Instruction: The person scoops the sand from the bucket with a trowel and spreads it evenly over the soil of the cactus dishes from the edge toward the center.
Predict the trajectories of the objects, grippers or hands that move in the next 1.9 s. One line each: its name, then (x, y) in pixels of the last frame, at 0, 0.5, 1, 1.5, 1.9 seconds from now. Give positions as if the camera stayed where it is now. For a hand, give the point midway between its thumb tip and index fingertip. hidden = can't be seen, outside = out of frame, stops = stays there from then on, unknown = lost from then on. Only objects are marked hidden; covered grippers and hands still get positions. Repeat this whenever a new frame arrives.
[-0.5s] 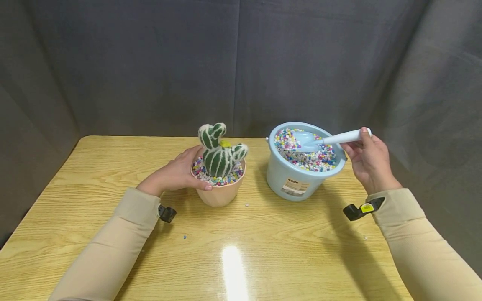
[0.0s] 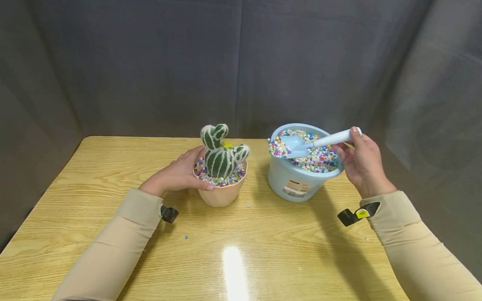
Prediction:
light blue plastic trowel: (309, 145) (298, 149) (287, 153) (282, 155) hidden
right hand: (343, 130) (331, 132) (320, 133) (314, 134) unknown

